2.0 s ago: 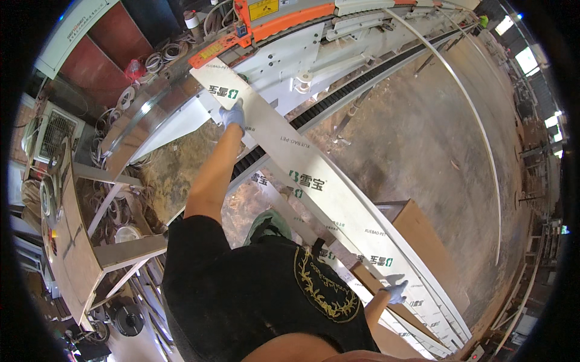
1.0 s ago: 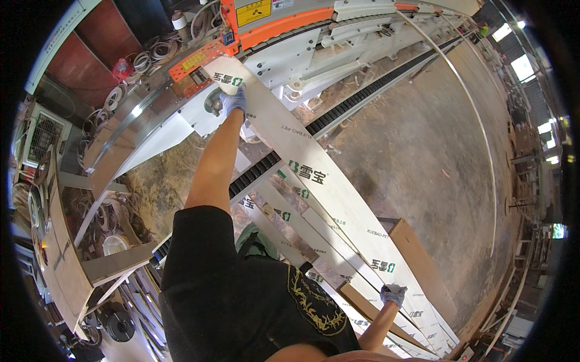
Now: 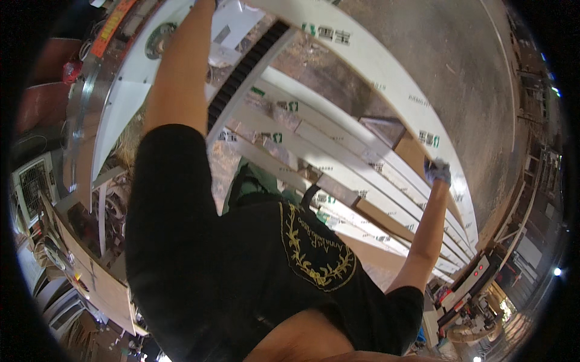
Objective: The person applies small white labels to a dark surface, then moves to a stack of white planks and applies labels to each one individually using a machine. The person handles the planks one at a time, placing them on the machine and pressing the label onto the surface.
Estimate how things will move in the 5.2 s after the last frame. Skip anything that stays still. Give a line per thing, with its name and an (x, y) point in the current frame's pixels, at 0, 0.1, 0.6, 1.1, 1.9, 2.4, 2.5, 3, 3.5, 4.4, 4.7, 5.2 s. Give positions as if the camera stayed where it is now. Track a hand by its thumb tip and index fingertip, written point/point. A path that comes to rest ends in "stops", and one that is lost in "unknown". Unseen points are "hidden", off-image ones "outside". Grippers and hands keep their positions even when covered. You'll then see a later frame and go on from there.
wide white plank: (390, 77) (407, 82) outside stops
narrow white plank: (333, 187) (333, 187) (333, 187) (370, 223) (389, 229) (386, 250) (387, 252) (418, 233) (453, 221) (310, 102) (291, 78) (284, 56)
left hand: outside outside (249, 155)/(246, 153) (336, 183)/(335, 183) (370, 224)/(367, 216) (334, 234)/(335, 218) (332, 236)/(333, 220) (364, 256)/(368, 230) (329, 279)/(280, 255) (128, 23)/(127, 37) (139, 0)/(138, 12) outside/(143, 0)
right hand: (448, 163)/(443, 157) (445, 159)/(441, 153) (392, 200)/(393, 191) (396, 239)/(405, 234) (411, 245)/(413, 237) (393, 273)/(396, 258) (393, 277)/(395, 261) (412, 277)/(417, 259) (433, 308)/(448, 287) (391, 210)/(404, 194) (370, 181)/(383, 159) (374, 156)/(387, 135)

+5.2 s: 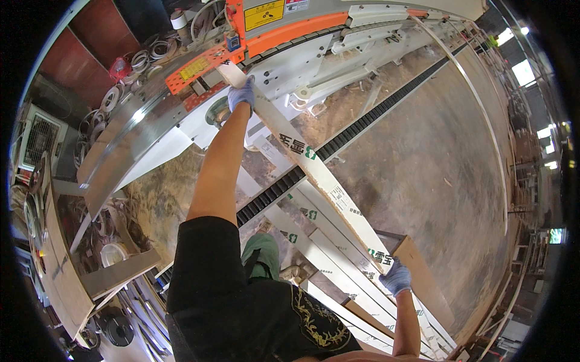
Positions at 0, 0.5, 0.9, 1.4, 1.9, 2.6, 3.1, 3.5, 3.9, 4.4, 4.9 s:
narrow white plank: (339, 197) (350, 185) (371, 172) (404, 161) (477, 89) stops
pair of narrow white planks: (349, 319) (349, 319) (349, 319) (349, 319) (349, 319) (417, 291) (371, 279) (295, 262) (297, 268) (303, 268) (310, 270)
left hand: (252, 78)/(242, 85) (264, 71)/(251, 79) (288, 62)/(275, 69) (329, 87)/(316, 85) (317, 280)/(315, 268) (352, 296)/(350, 289) (298, 226)/(301, 221) (195, 193)/(198, 188) (185, 211)/(182, 203) (198, 206)/(194, 198) (207, 209)/(203, 200)
right hand: (383, 274)/(393, 260) (392, 265)/(400, 251) (408, 248)/(413, 237) (433, 219)/(439, 201) (411, 192)/(413, 177) (406, 310)/(413, 292) (366, 298)/(383, 269) (303, 322)/(314, 302) (309, 324)/(315, 313) (315, 322)/(320, 311) (340, 349)/(361, 336)

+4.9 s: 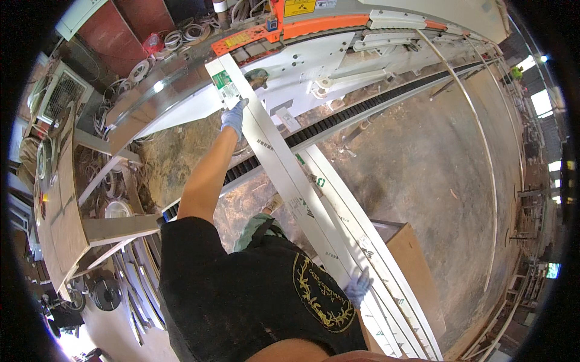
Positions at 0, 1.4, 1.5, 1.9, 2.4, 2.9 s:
pair of narrow white planks: (313, 215) (338, 131) (339, 128) (343, 118) (359, 106) (397, 137)
left hand: (245, 99)/(240, 101) (273, 48)/(268, 53) (274, 47)/(270, 52) (279, 42)/(277, 47) (296, 37)/(292, 42) (333, 54)/(336, 59)
right hand: (336, 281)/(359, 264) (378, 218)/(390, 188) (380, 218)/(392, 188) (385, 208)/(397, 177) (399, 193)/(409, 165) (419, 188)/(427, 168)

